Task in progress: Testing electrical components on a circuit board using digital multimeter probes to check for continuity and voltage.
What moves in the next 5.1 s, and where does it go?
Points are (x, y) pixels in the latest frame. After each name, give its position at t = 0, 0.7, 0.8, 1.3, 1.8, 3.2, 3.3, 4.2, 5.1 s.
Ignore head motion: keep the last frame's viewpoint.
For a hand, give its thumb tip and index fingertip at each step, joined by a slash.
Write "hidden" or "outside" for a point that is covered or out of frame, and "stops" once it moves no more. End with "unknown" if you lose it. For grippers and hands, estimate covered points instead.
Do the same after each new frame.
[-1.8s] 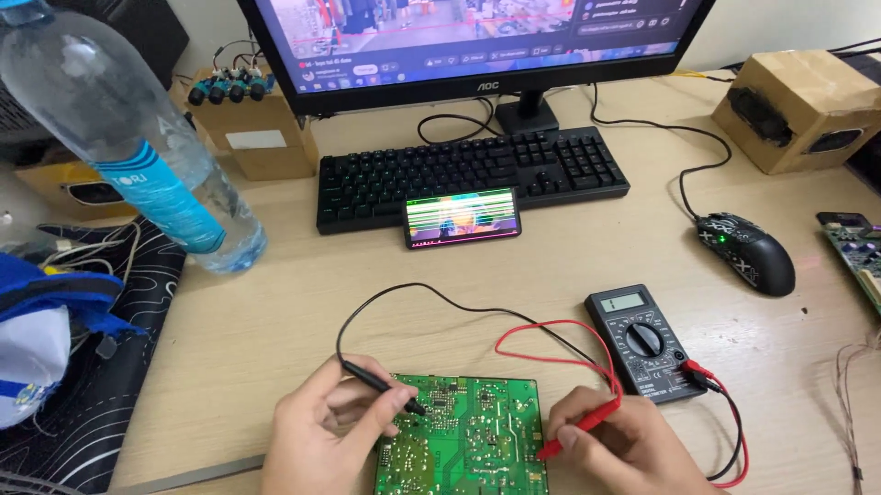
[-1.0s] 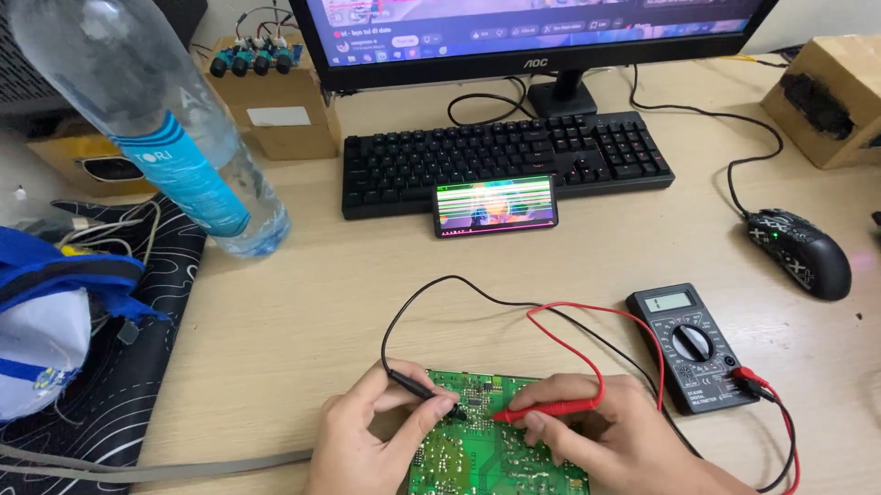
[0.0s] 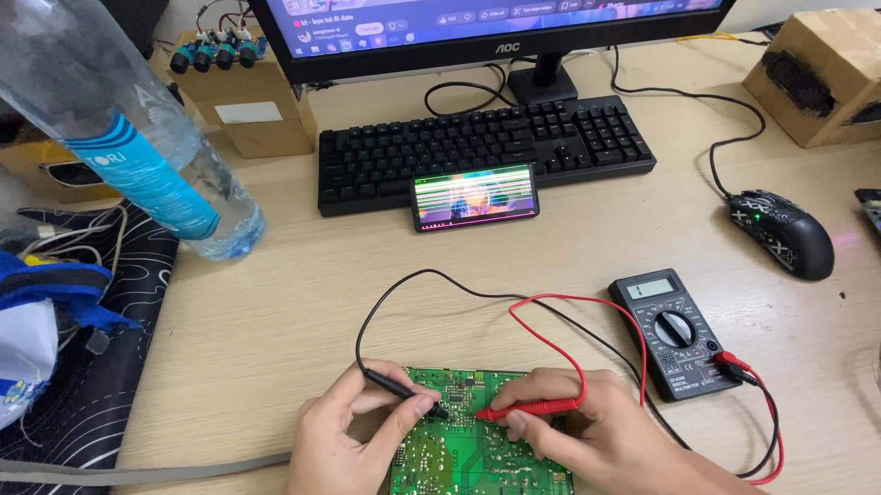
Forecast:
black multimeter probe: (405, 393) (405, 389) (404, 386) (401, 386) (402, 386) (414, 372) (417, 371) stops
red multimeter probe: (527, 408) (526, 408) (526, 404) (525, 404) (525, 401) (536, 387) stops
left hand: (426, 397)/(412, 388) (425, 390)/(411, 387) (424, 387)/(412, 384) (423, 388)/(410, 385) (423, 387)/(411, 386) (435, 377)/(420, 371) (437, 376)/(422, 369) stops
right hand: (506, 420)/(491, 415) (508, 419)/(491, 412) (510, 412)/(488, 403) (508, 414)/(486, 402) (510, 410)/(486, 402) (516, 395)/(498, 388) stops

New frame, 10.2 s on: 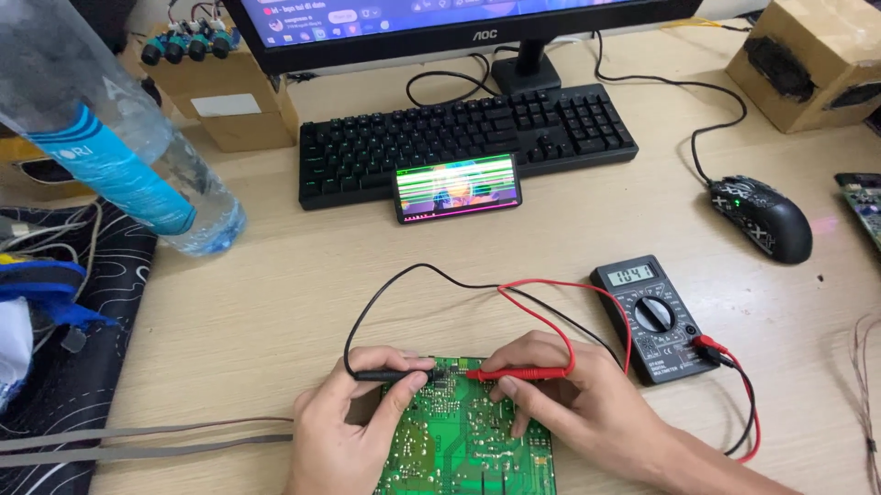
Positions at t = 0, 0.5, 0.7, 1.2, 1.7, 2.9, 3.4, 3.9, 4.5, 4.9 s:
black multimeter probe: (396, 375) (400, 373) (400, 374) (399, 372) (398, 370) (430, 373) stops
red multimeter probe: (518, 374) (517, 373) (516, 372) (517, 372) (515, 372) (540, 353) stops
left hand: (417, 375)/(411, 368) (418, 371)/(409, 368) (416, 372)/(410, 368) (415, 370)/(409, 366) (414, 369)/(408, 365) (450, 376)/(442, 369) stops
right hand: (499, 385)/(483, 377) (501, 383)/(479, 379) (501, 384)/(480, 381) (501, 383)/(476, 378) (499, 383)/(478, 378) (525, 357)/(511, 366) stops

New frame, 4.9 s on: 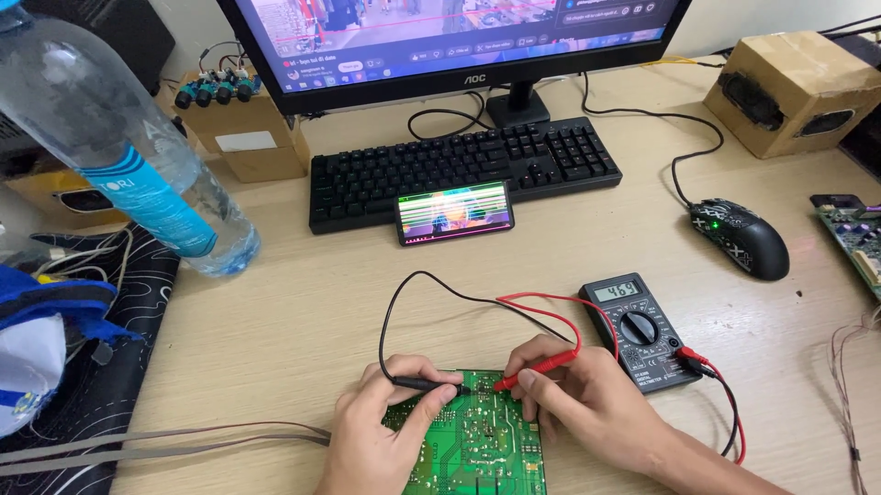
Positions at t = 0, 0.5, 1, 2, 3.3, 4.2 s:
black multimeter probe: (429, 385) (430, 384) (430, 387) (280, 341) (358, 334) (453, 445)
red multimeter probe: (535, 370) (536, 371) (536, 372) (499, 476) (580, 342) (504, 424)
green and yellow circuit board: (465, 439) (465, 439) (465, 439) (435, 447) stops
left hand: (447, 389)/(444, 382) (447, 388)/(444, 383) (447, 391)/(442, 381) (297, 340)/(290, 337) (363, 343)/(369, 329) (480, 452)/(463, 431)
right hand: (519, 372)/(509, 381) (513, 383)/(508, 384) (509, 388)/(506, 387) outside (569, 330)/(523, 339) (472, 488)/(470, 431)

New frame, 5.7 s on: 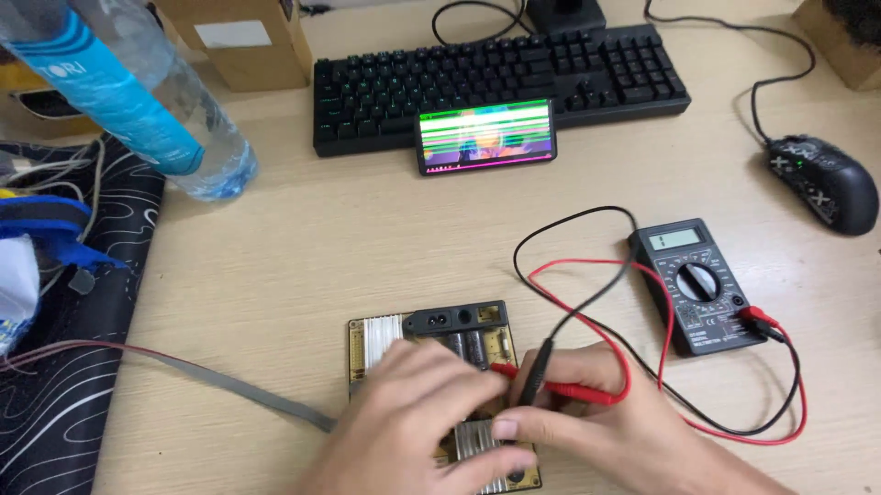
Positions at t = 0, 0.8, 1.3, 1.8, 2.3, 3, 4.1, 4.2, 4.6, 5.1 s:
black multimeter probe: (533, 380) (476, 403) (473, 406) (470, 409) (471, 408) (473, 409) (456, 385) (456, 385) (445, 381) (401, 378)
red multimeter probe: (557, 385) (613, 424) (612, 419) (610, 421) (611, 421) (610, 423) (601, 398) (600, 398) (609, 394) (551, 390)
left hand: (534, 459)/(506, 395) (507, 416)/(506, 395) (503, 414)/(506, 396) (503, 413)/(503, 399) (502, 412)/(502, 400) (505, 416)/(502, 404) (486, 386)/(488, 374) (485, 387)/(487, 374) (488, 383)/(485, 369) (450, 379)/(441, 367)
right hand: (497, 429)/(511, 427) (569, 423)/(557, 434) (573, 412)/(562, 424) (568, 413)/(559, 420) (566, 413)/(559, 420) (567, 413)/(560, 420) (566, 394)/(546, 387) (566, 394)/(546, 387) (584, 404)/(546, 385) (516, 439)/(496, 381)

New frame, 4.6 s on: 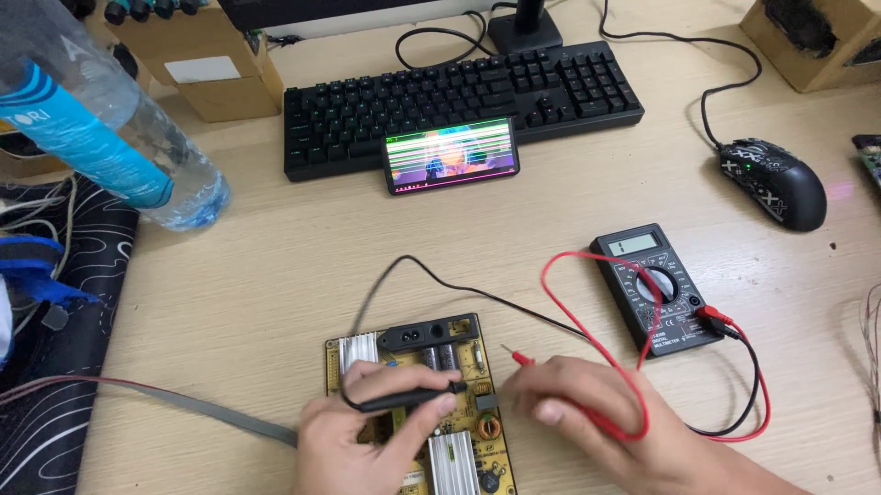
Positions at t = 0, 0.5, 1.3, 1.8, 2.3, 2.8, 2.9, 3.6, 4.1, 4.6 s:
black multimeter probe: (410, 397) (363, 398) (481, 101) outside (462, 343) (498, 379) (506, 366) (568, 318) (560, 321) (546, 379)
red multimeter probe: (567, 399) (516, 398) (511, 389) (525, 373) (612, 326) (583, 341) (575, 340) (638, 295) (629, 305) (587, 347)
green and yellow circuit board: (420, 418) (417, 421) (384, 442) (402, 490) (402, 490) (402, 490) (402, 490) (408, 444) (420, 461) (404, 460)
black digital multimeter: (657, 290) (657, 290) (657, 290) (657, 290) (686, 284) (748, 250) stops
left hand: (453, 396)/(448, 383) (411, 395)/(402, 384) (539, 167)/(516, 163) (852, 344)/(802, 301) (458, 378)/(473, 393) (535, 380)/(499, 421) (521, 366)/(521, 393) (425, 427)/(433, 355) outside/(465, 388) (533, 405)/(526, 364)
right hand: (543, 411)/(510, 394) (485, 449)/(463, 393) (482, 411)/(468, 420) (504, 390)/(474, 366) (581, 373)/(582, 302) (528, 387)/(527, 343) (598, 347)/(551, 346) (605, 333)/(618, 319) (599, 340)/(588, 312) (553, 400)/(535, 365)

